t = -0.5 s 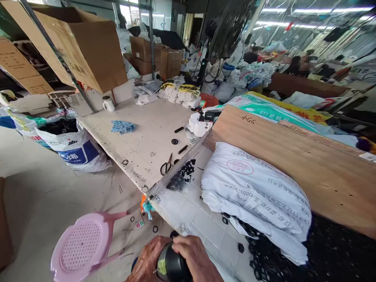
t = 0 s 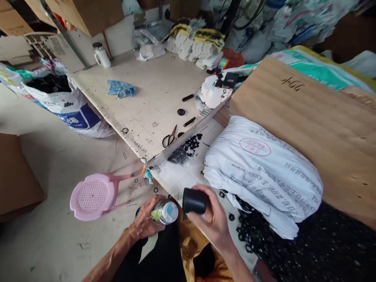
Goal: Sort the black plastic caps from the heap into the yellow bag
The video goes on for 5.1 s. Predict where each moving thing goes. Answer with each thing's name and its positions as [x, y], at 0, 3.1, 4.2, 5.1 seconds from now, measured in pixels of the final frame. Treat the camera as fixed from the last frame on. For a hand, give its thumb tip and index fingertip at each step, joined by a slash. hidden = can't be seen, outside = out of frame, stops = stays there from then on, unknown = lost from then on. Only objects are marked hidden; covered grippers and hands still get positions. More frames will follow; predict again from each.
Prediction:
grey steel thermos flask: [157, 211] [179, 204] [167, 200] [169, 187]
black thermos cup lid: [194, 201] [182, 177] stops
white thermos stopper: [170, 211] [191, 204] [192, 197] [196, 192]
left hand: [161, 221]/[167, 201] [185, 209]/[187, 196] [168, 206]/[170, 191] [169, 192]/[170, 180]
right hand: [192, 213]/[197, 188] [189, 222]/[184, 200] [198, 197]/[195, 191] [201, 191]/[198, 187]

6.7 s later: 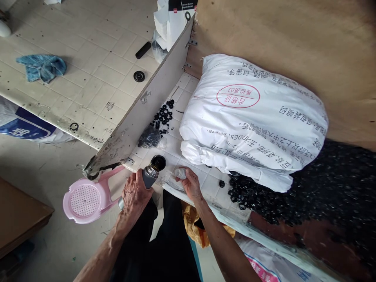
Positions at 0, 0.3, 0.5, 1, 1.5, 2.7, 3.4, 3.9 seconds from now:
grey steel thermos flask: [146, 179] [145, 180] [145, 180] [146, 180] [146, 180] [142, 190] [108, 230] [100, 250]
white thermos stopper: [180, 173] [180, 173] [180, 173] [180, 173] [180, 173] [178, 176] [78, 281] [96, 281]
left hand: [145, 186]/[143, 172] [145, 187]/[143, 172] [144, 187]/[143, 173] [144, 187]/[143, 174] [144, 187]/[143, 174] [149, 192]/[142, 177] [118, 231]/[110, 216] [110, 250]/[105, 237]
right hand: [187, 169]/[180, 169] [187, 169]/[180, 169] [187, 169]/[180, 169] [187, 170]/[180, 169] [187, 170]/[180, 170] [185, 170]/[179, 170] outside/[71, 271] outside/[96, 253]

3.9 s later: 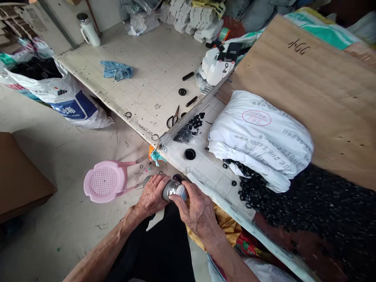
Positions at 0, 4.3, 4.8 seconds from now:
grey steel thermos flask: [165, 189] [218, 101] [217, 100]
white thermos stopper: [181, 191] [227, 91] [226, 87]
right hand: [172, 196]/[179, 179] [218, 92]/[227, 91] [223, 125]/[223, 123]

